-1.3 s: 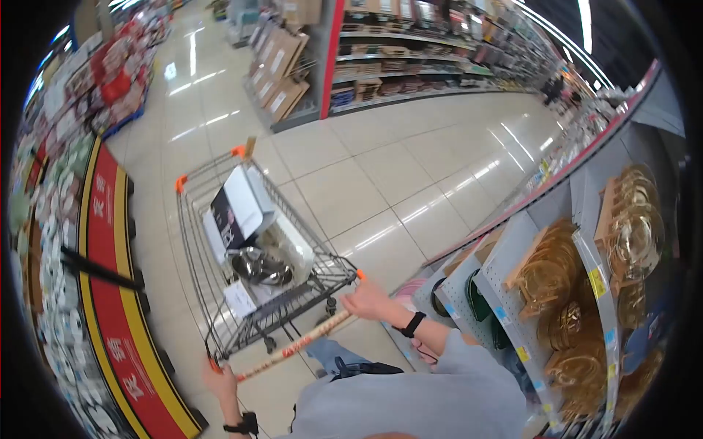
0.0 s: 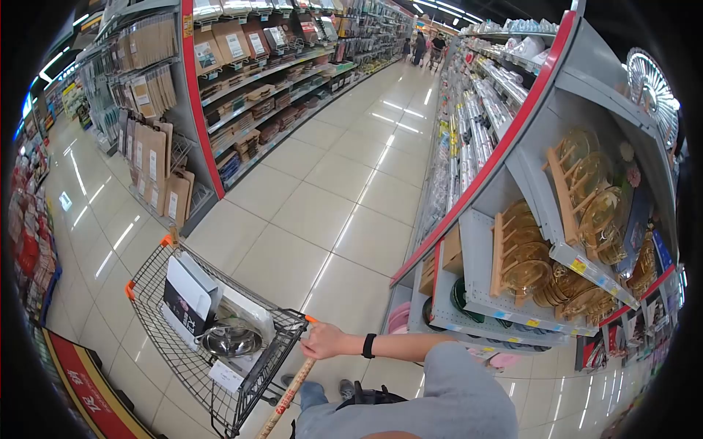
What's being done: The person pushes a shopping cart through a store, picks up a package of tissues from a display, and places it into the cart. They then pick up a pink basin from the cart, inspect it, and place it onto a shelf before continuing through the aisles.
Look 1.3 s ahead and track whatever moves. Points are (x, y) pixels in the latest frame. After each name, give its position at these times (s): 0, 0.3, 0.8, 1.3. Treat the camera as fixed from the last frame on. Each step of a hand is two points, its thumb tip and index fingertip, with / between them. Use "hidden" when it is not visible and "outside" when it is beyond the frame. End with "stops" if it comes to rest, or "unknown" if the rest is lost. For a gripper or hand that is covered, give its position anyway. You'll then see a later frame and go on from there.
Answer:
metal shopping cart with orange corners: (218, 331) (188, 318) (146, 289) (123, 272)
left hand: (231, 434)/(228, 431) (201, 420)/(197, 417) (155, 388)/(154, 388) (132, 366)/(125, 362)
right hand: (303, 347)/(316, 346) (264, 325)/(279, 326) (205, 295)/(218, 295) (159, 273)/(169, 273)

